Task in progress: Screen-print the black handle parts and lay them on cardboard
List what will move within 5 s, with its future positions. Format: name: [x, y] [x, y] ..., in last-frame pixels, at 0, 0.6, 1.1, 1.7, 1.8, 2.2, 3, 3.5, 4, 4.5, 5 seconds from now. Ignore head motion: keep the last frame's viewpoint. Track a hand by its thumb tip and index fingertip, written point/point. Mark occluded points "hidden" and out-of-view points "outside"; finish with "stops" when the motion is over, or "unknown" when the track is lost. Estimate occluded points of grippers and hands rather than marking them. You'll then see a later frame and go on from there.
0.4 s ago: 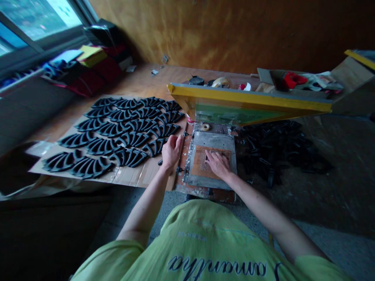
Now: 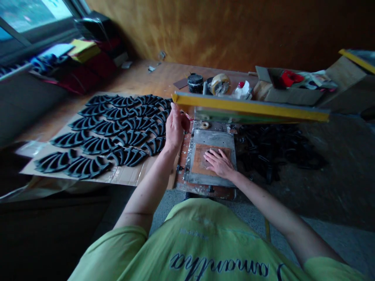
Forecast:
hinged screen-printing frame: [237, 112] [213, 156] [213, 155] [224, 142] [231, 129] [236, 106] [236, 106] [236, 106] [219, 154] [213, 155] [213, 155]
small ink squeegee: hidden [209, 140] [211, 152] [220, 114] [220, 114] [220, 114] [220, 114] [220, 114] [220, 114] [212, 161] [217, 156]
black handle part: [214, 151] hidden hidden hidden [215, 157] [205, 156] [156, 166] [159, 168] stops
black handle part: hidden hidden hidden hidden hidden hidden [251, 158] [211, 157] hidden hidden hidden
left hand: [172, 106]/[190, 112] [190, 160]/[188, 153] [190, 160]/[188, 154] [178, 126]/[188, 131] [178, 116]/[189, 120] [211, 159]/[212, 167] [160, 167]/[156, 173] [170, 129]/[173, 135] [184, 143]/[190, 145] [189, 160]/[188, 155] [189, 159]/[187, 154]
right hand: [209, 165]/[206, 156] [212, 146]/[213, 143] [216, 158]/[214, 159] [248, 125]/[248, 125] [237, 137]/[239, 138] [210, 159]/[210, 160] [247, 158]/[248, 153] [214, 157]/[209, 156] [240, 142]/[237, 140] [218, 161]/[213, 163] [212, 158]/[210, 154]

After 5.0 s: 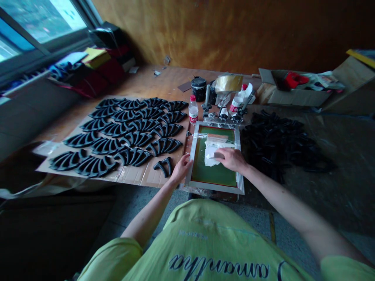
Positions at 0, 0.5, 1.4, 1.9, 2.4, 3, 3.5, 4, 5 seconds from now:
hinged screen-printing frame: [216, 157] [235, 121] [243, 106] [243, 106] [223, 153] [218, 156] [217, 157] [236, 129] [244, 106]
small ink squeegee: [218, 155] hidden hidden hidden [221, 128] [213, 160] [219, 159] [222, 113] [222, 113]
black handle part: hidden [218, 159] [154, 172] [155, 171] [157, 168] stops
black handle part: hidden hidden [252, 162] [214, 159] hidden hidden hidden [217, 159] hidden
left hand: [192, 160]/[190, 155] [180, 113]/[192, 115] [160, 169]/[163, 177] [172, 132]/[175, 135] [180, 141]/[189, 145] [191, 163]/[190, 156] [192, 162]/[190, 155] [181, 118]/[192, 119] unknown
right hand: [215, 159]/[213, 155] [237, 142]/[239, 144] [251, 165]/[255, 165] [223, 161]/[215, 155] unknown

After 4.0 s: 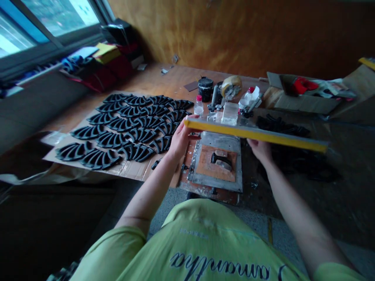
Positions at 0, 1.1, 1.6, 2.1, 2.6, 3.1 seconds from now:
hinged screen-printing frame: [240, 131] [250, 109] [250, 109] [225, 154] [218, 158] [219, 157]
small ink squeegee: [230, 114] [230, 114] [230, 114] [230, 114] [217, 157] [218, 164]
black handle part: [221, 160] hidden hidden [153, 165] stops
black handle part: hidden [262, 154] [216, 159] hidden hidden hidden
right hand: [245, 140]/[247, 141] [262, 154]/[263, 154] [221, 160]/[216, 156] unknown

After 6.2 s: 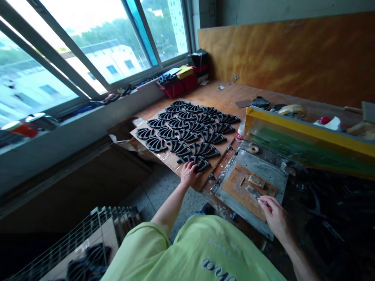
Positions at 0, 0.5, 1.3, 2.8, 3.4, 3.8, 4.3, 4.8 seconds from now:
black handle part: hidden hidden [158, 146] [140, 121] [138, 123] [142, 127] [136, 119] [138, 121]
left hand: [200, 174]/[197, 166] [186, 196]/[182, 187] [134, 208]/[135, 210] [144, 121]/[148, 128] [140, 127]/[139, 128] [144, 129]/[144, 130] [138, 120]/[141, 123] [140, 124]/[141, 127]
right hand: [260, 202]/[258, 202] [237, 193]/[235, 194] [161, 147]/[162, 148] [145, 127]/[143, 124] [155, 135]/[154, 135] [161, 137]/[162, 138] [166, 142]/[169, 143] [166, 143]/[169, 144]

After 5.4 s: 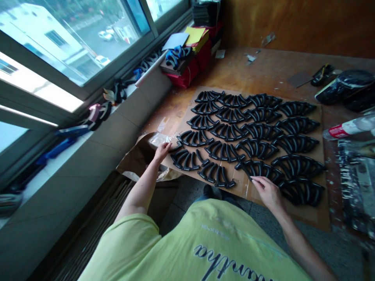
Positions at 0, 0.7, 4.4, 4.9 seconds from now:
cardboard sheet for handle parts: [246, 144] [243, 141] [216, 217] outside
left hand: [172, 144]/[172, 147] [211, 185]/[206, 186] outside outside
right hand: [254, 181]/[250, 179] [228, 192]/[225, 193] unknown

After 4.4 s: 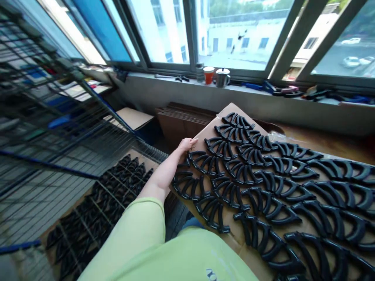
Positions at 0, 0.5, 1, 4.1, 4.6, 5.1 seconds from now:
cardboard sheet for handle parts: [267, 191] [200, 175] [141, 200] hidden [106, 209] [110, 205]
hinged wire rack shelf: [53, 125] [53, 125] [53, 125] outside outside [77, 204]
left hand: [198, 140]/[193, 147] [117, 174]/[116, 185] outside outside outside [58, 247]/[61, 249]

